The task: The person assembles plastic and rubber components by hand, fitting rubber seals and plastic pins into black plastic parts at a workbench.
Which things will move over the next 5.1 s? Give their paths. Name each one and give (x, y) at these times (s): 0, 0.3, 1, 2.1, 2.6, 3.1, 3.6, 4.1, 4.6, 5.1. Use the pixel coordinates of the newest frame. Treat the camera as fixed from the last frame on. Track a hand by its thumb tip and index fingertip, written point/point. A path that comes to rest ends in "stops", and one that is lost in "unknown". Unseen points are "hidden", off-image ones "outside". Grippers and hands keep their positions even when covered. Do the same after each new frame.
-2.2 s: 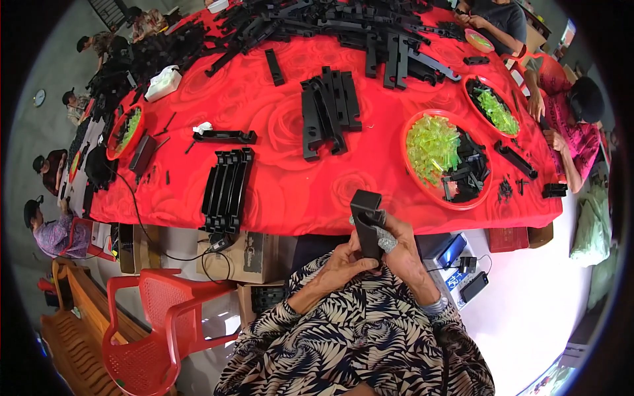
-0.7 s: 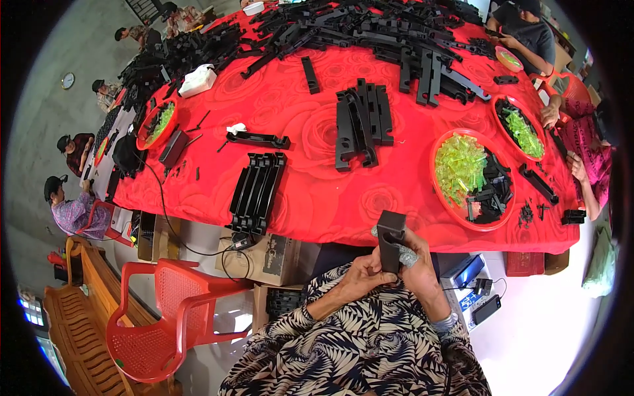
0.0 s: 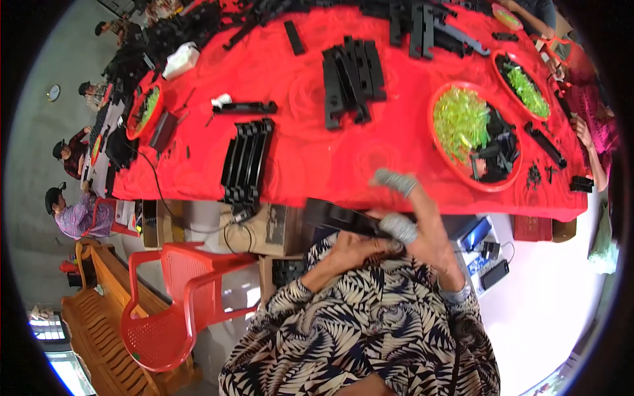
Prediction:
long black plastic housing: (349, 220) (324, 222) (327, 220) (357, 182) (363, 184) (381, 185) (381, 182) (372, 183) (304, 167) (269, 158)
left hand: (393, 248)/(395, 223) (384, 228)/(383, 200) (377, 220)/(375, 191) (344, 198)/(374, 207) (354, 206)/(370, 207) (368, 214)/(370, 219) (368, 207)/(378, 216) (367, 214)/(353, 196) (299, 188)/(293, 183) (268, 174)/(259, 170)
right hand: (381, 216)/(384, 179) (401, 196)/(398, 177) (396, 189)/(382, 186) (379, 174)/(370, 163) (372, 185)/(353, 189) (380, 190)/(358, 193) (385, 182)/(364, 188) (376, 192)/(380, 177) (371, 192)/(378, 174) (381, 189)/(379, 178)

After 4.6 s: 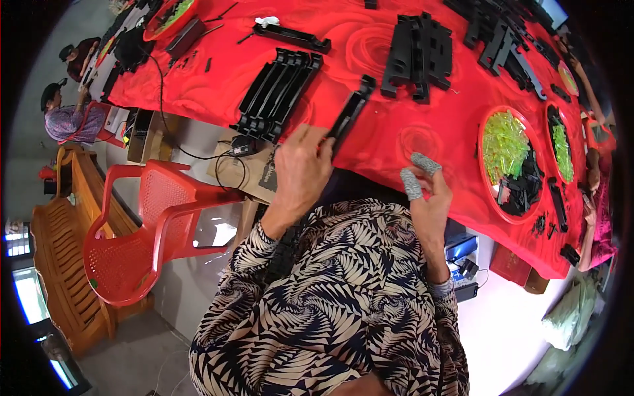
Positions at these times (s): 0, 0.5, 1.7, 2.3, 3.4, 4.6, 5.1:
long black plastic housing: (344, 121) (305, 97) hidden hidden hidden hidden hidden
batch of black plastic housings: (276, 94) (276, 94) (293, 104) (288, 110) (275, 268) (272, 260) hidden
left hand: (329, 141)/(325, 134) (297, 114)/(288, 107) (296, 88)/(280, 68) (302, 102)/(290, 72) (263, 258)/(262, 264) (265, 250)/(246, 260) (267, 222)/(273, 222)
right hand: (404, 174)/(416, 158) (411, 174)/(413, 162) (426, 165)/(425, 154) (429, 164)/(428, 152) (424, 160)/(423, 149) (414, 165)/(417, 157) (403, 192)/(403, 172)

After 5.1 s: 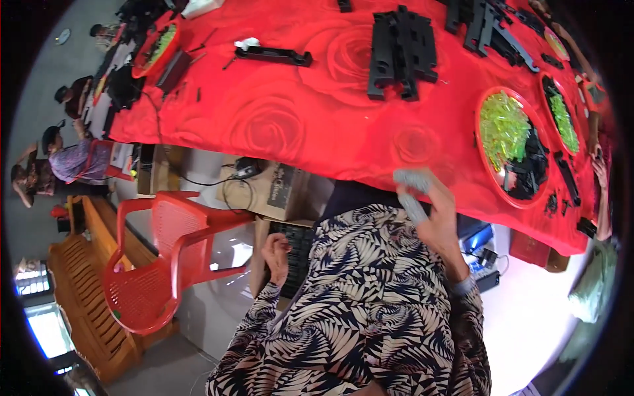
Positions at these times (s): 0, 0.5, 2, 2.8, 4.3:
long black plastic housing: (403, 56) (403, 56) (407, 50) (404, 151) (403, 189)
left hand: (279, 239)/(285, 238) (349, 155)/(364, 156) (414, 66)/(412, 49) (384, 177)/(371, 151) (370, 164)/(396, 191)

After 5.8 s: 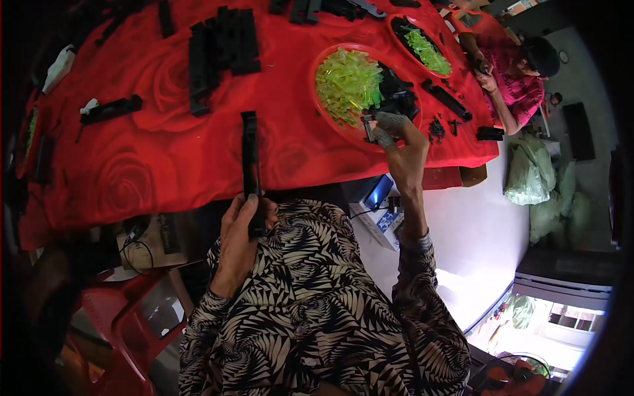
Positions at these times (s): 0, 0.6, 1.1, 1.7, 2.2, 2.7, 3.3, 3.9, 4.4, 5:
left hand: (252, 195)/(262, 195) (254, 196)/(263, 195) (235, 192)/(262, 194) (240, 201)/(252, 197) (231, 198)/(248, 194) (231, 195)/(245, 195) (234, 194)/(245, 194) (230, 196)/(241, 194) (226, 196)/(237, 191) (227, 194)/(241, 195)
right hand: (378, 130)/(380, 117) (354, 114)/(344, 101) (354, 119)/(348, 110) (367, 114)/(374, 106) (258, 181)/(256, 172) (258, 190)/(254, 178) (263, 203)/(259, 187) (255, 225)/(270, 219) (255, 222)/(258, 215) (259, 225)/(261, 217)

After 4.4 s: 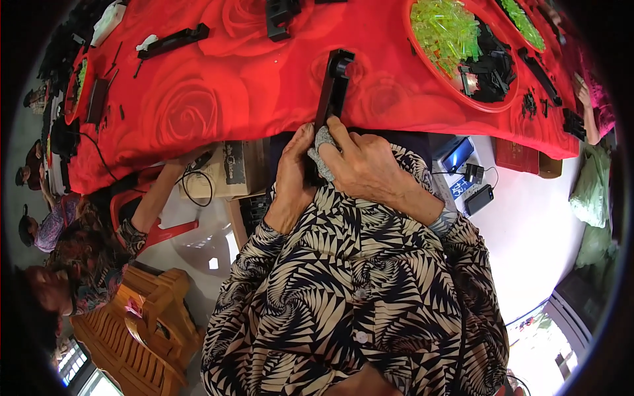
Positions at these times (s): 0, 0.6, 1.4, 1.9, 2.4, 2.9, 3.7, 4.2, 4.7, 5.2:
long black plastic housing: (328, 113) (329, 116) (334, 117) (334, 115) (333, 113) (330, 114) (324, 115) (328, 116) (335, 152) (337, 173)
left hand: (302, 127)/(316, 123) (305, 125)/(320, 128) (319, 125)/(329, 129) (322, 119)/(338, 126) (313, 123)/(329, 129) (309, 123)/(323, 129) (302, 134)/(315, 129) (302, 129)/(320, 129) (331, 178)/(334, 153) (323, 187)/(321, 168)
right hand: (333, 158)/(337, 151) (336, 162)/(340, 154) (333, 155)/(345, 149) (336, 142)/(345, 134) (342, 163)/(346, 155) (334, 159)/(338, 151) (316, 153)/(321, 119) (332, 151)/(341, 120) (375, 151)/(370, 111) (369, 182)/(368, 170)

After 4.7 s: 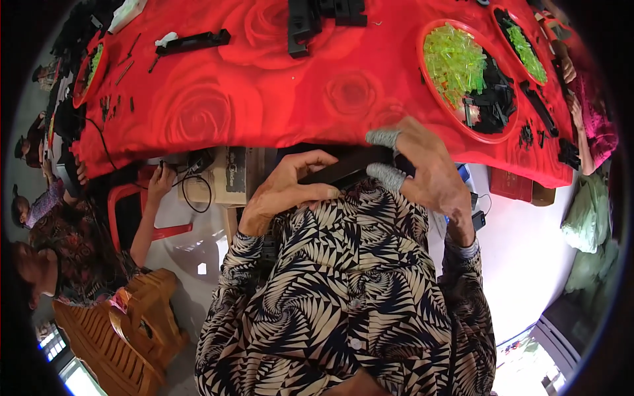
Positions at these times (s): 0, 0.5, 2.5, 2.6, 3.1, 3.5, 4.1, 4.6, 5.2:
long black plastic housing: (342, 170) (341, 190) (357, 184) (360, 181) (368, 177) (338, 154) (337, 147) (335, 148) (345, 137)
small translucent green pin: hidden hidden hidden hidden (368, 178) (340, 156) (339, 147) (338, 148) (349, 132)
left hand: (336, 194)/(340, 171) (327, 202)/(326, 184) (334, 196)/(339, 178) (339, 194)/(339, 178) (347, 178)/(363, 180) (323, 157)/(352, 171) (321, 147)/(347, 155) (323, 146)/(346, 156) (355, 146)/(364, 155)
right hand: (380, 173)/(379, 135) (370, 201)/(370, 189) (367, 191)/(365, 166) (383, 164)/(386, 135) (386, 123)/(383, 117) (417, 115)/(421, 100) (475, 114)/(481, 112) (478, 117)/(482, 109) (374, 155)/(373, 137)

